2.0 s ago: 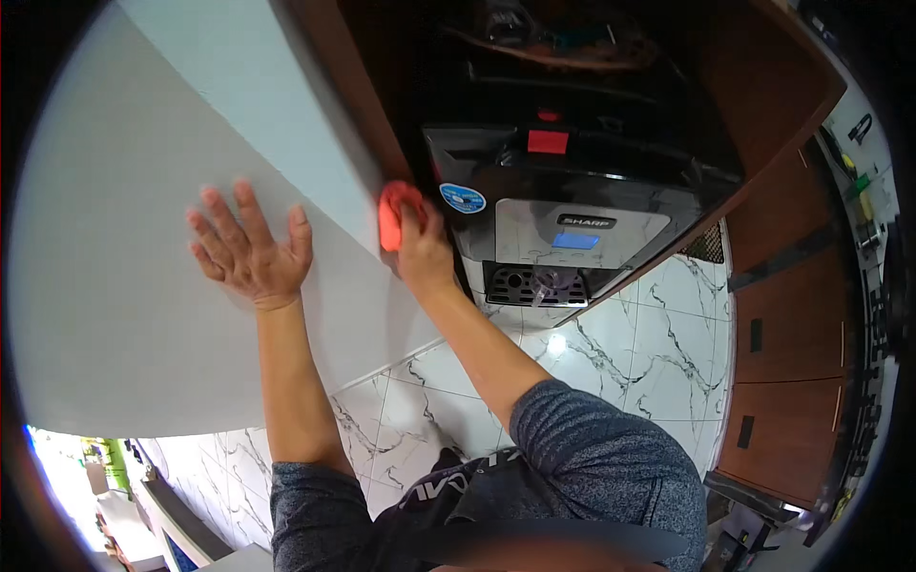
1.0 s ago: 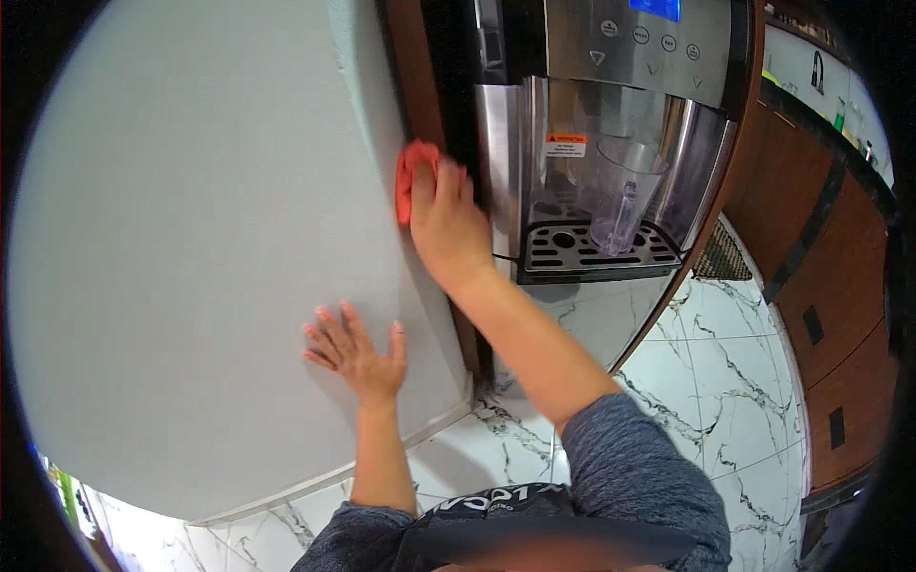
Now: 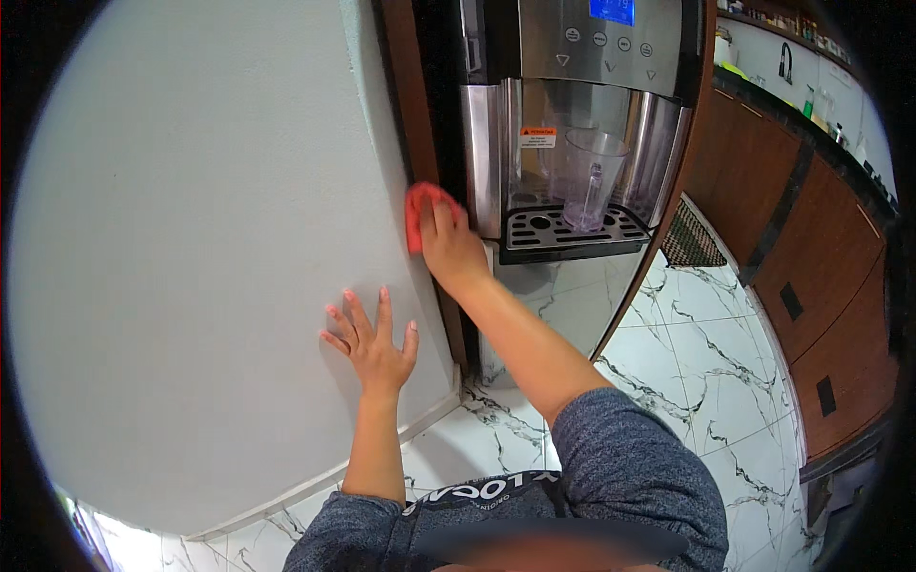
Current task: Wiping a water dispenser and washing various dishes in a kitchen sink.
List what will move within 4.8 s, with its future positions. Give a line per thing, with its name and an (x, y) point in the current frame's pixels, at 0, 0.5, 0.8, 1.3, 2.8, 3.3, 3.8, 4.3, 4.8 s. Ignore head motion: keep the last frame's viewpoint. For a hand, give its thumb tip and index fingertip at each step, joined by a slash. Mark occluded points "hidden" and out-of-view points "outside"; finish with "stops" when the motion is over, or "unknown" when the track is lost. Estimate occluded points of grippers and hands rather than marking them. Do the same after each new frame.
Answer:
coral pink cleaning cloth: (428, 212) (427, 236) (489, 50) (490, 166) (533, 287) (525, 292) (535, 295) (545, 293) (580, 309)
left hand: (408, 325)/(384, 290) (415, 318)/(392, 285) (416, 313)/(393, 284) (417, 314)/(394, 285) (420, 339)/(407, 305) (409, 325)/(401, 301) stops
right hand: (432, 235)/(431, 207) (439, 247)/(435, 225) (449, 78)/(440, 59) (468, 219)/(460, 197) (530, 306)/(527, 283) (525, 317)/(505, 304) (536, 315)/(518, 306) (536, 313)/(532, 295) (561, 322)/(561, 306)

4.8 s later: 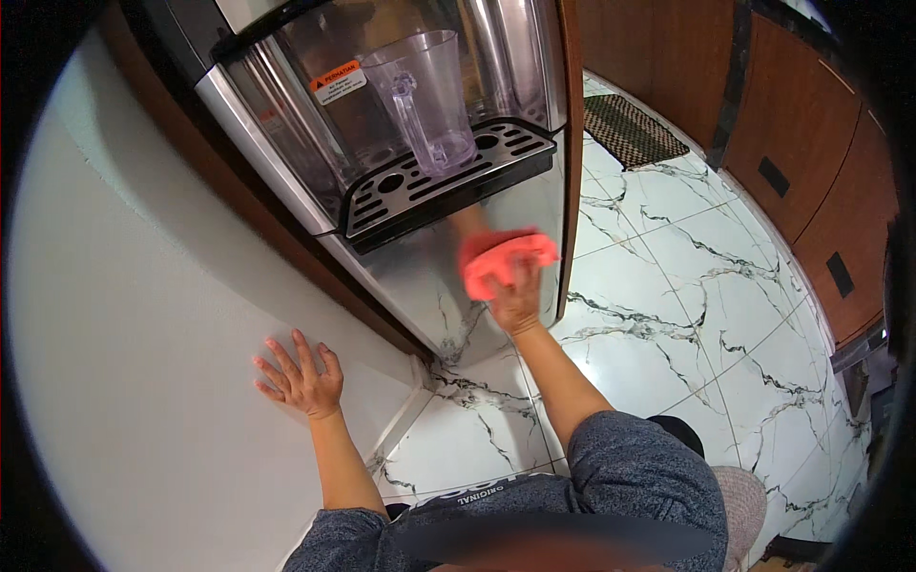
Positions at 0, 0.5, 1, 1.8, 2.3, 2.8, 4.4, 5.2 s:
coral pink cleaning cloth: (508, 263) (537, 270) (540, 281) (511, 235) (499, 235) (471, 244) (464, 334) (516, 234)
left hand: (314, 347)/(294, 328) (312, 349)/(291, 330) (315, 349)/(295, 330) (318, 351)/(301, 333) (317, 352)/(299, 333) (316, 350)/(300, 330) (319, 341)/(309, 315) (314, 347)/(303, 329)
right hand: (493, 285)/(482, 269) (517, 277)/(533, 257) (523, 294)/(538, 272) (485, 251)/(496, 226) (479, 257)/(480, 230) (461, 267)/(457, 241) (486, 303)/(469, 304) (491, 272)/(497, 252)

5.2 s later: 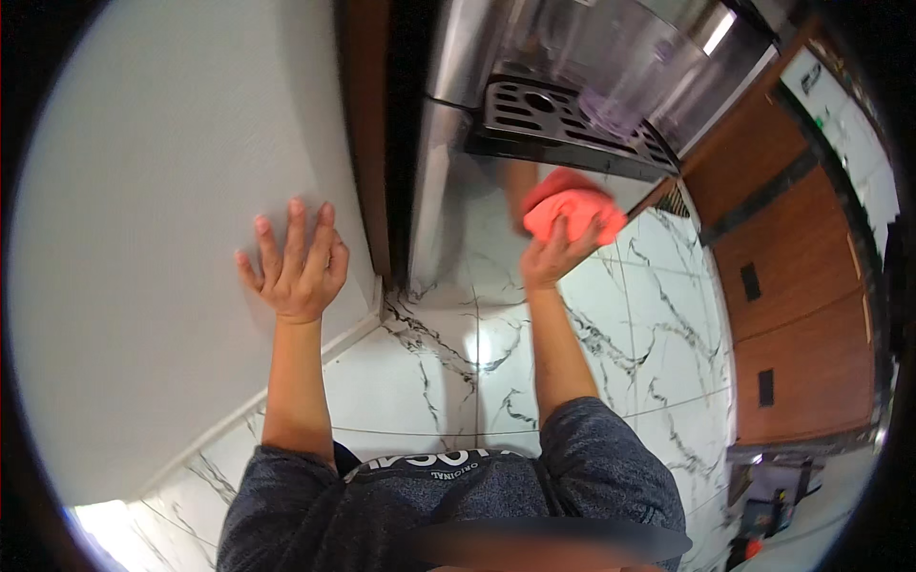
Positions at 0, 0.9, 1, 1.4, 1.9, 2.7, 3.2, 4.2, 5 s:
coral pink cleaning cloth: (574, 216) (559, 242) (573, 229) (558, 262) (527, 292) (445, 265) (458, 266) (450, 240) (465, 299)
left hand: (326, 232)/(328, 204) (312, 234)/(307, 202) (312, 231)/(305, 201) unknown
right hand: (530, 237)/(548, 222) (539, 246)/(560, 246) (547, 240)/(576, 235) (536, 257)/(548, 256) (522, 277)/(525, 275) (424, 291)/(435, 273) (440, 290)/(446, 275) (438, 272)/(440, 257) (460, 312)/(462, 303)

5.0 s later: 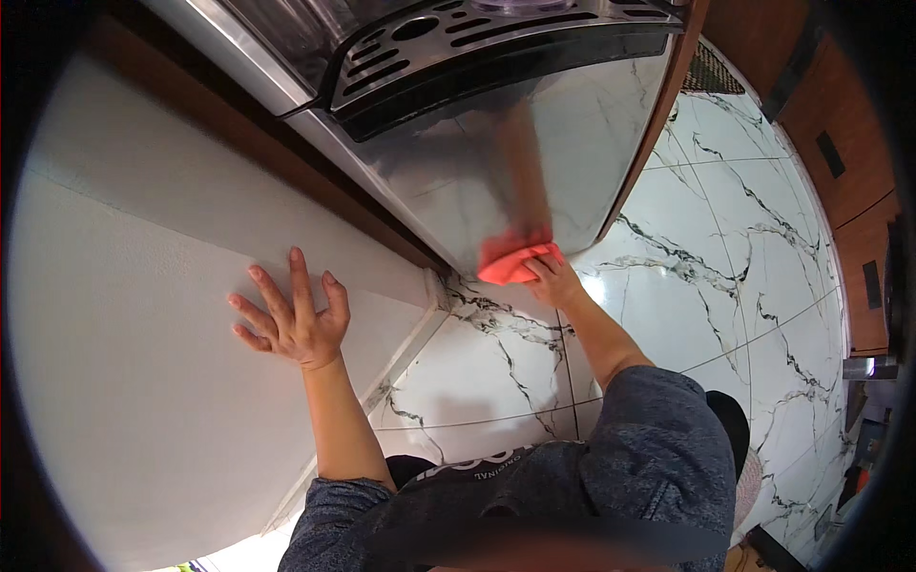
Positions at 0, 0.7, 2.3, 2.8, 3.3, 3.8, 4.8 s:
coral pink cleaning cloth: (518, 263) (559, 252) (586, 344) hidden hidden hidden hidden
left hand: (318, 273)/(293, 250) (316, 274)/(289, 250) (417, 347)/(377, 297) (874, 364)/(829, 267) unknown
right hand: (519, 278)/(516, 269) (535, 252)/(574, 239) (572, 319)/(573, 324) (886, 314)/(873, 279) unknown

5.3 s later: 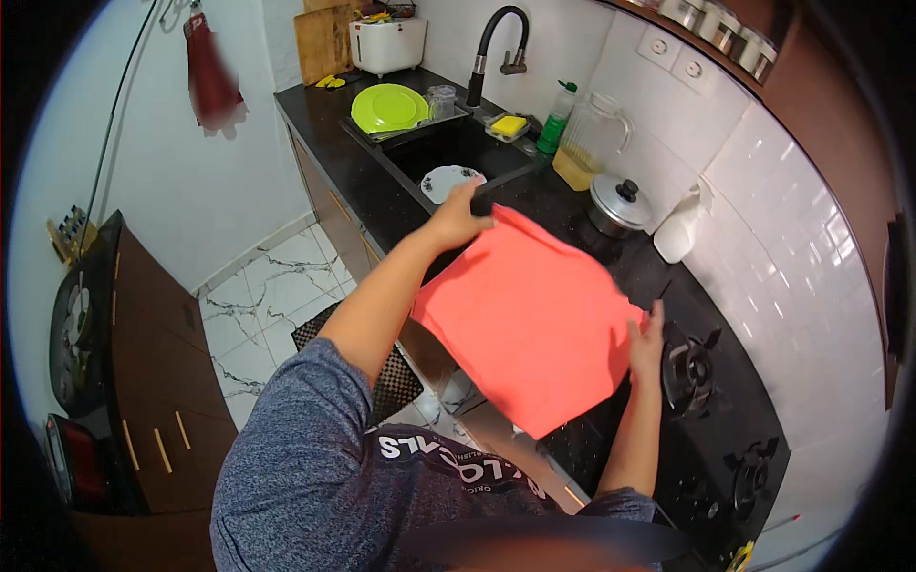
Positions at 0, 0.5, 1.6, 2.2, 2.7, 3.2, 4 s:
coral pink cleaning cloth: (527, 317) (485, 140) stops
yellow sponge: (508, 126) (508, 126) (508, 126) (508, 126) (508, 126) (511, 128) (475, 157)
clear plastic sponge tray: (507, 133) (507, 133) (507, 133) (507, 133) (512, 134) (506, 125) (471, 158)
left hand: (491, 223)/(483, 181) (280, 242)/(280, 230) (387, 141)/(392, 139) (406, 138)/(412, 133) (407, 138)/(413, 134) (407, 140)/(413, 136) (408, 146)/(414, 143)
right hand: (634, 320)/(655, 307) (496, 267)/(499, 244) (512, 76)/(522, 77) (524, 63)/(525, 61) (519, 149)/(525, 141) (517, 137)/(528, 133) (499, 175)/(502, 172)

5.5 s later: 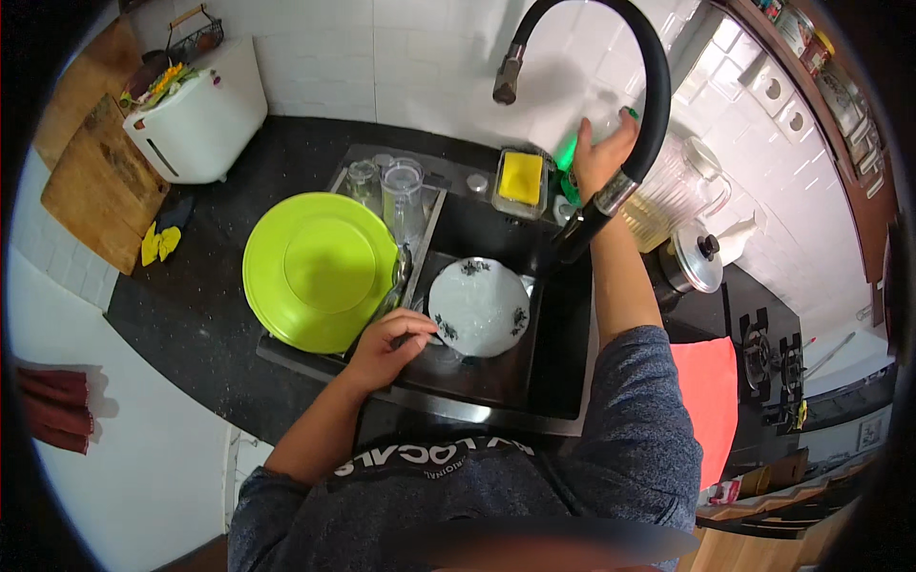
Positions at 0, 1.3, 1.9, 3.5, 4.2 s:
green dish soap bottle: (594, 152) (583, 280) (589, 267) (593, 155) (595, 152)
right hand: (583, 123)/(622, 109) (583, 262)/(575, 243) (583, 248)/(571, 236) (593, 139)/(629, 133) (517, 188)/(526, 161)

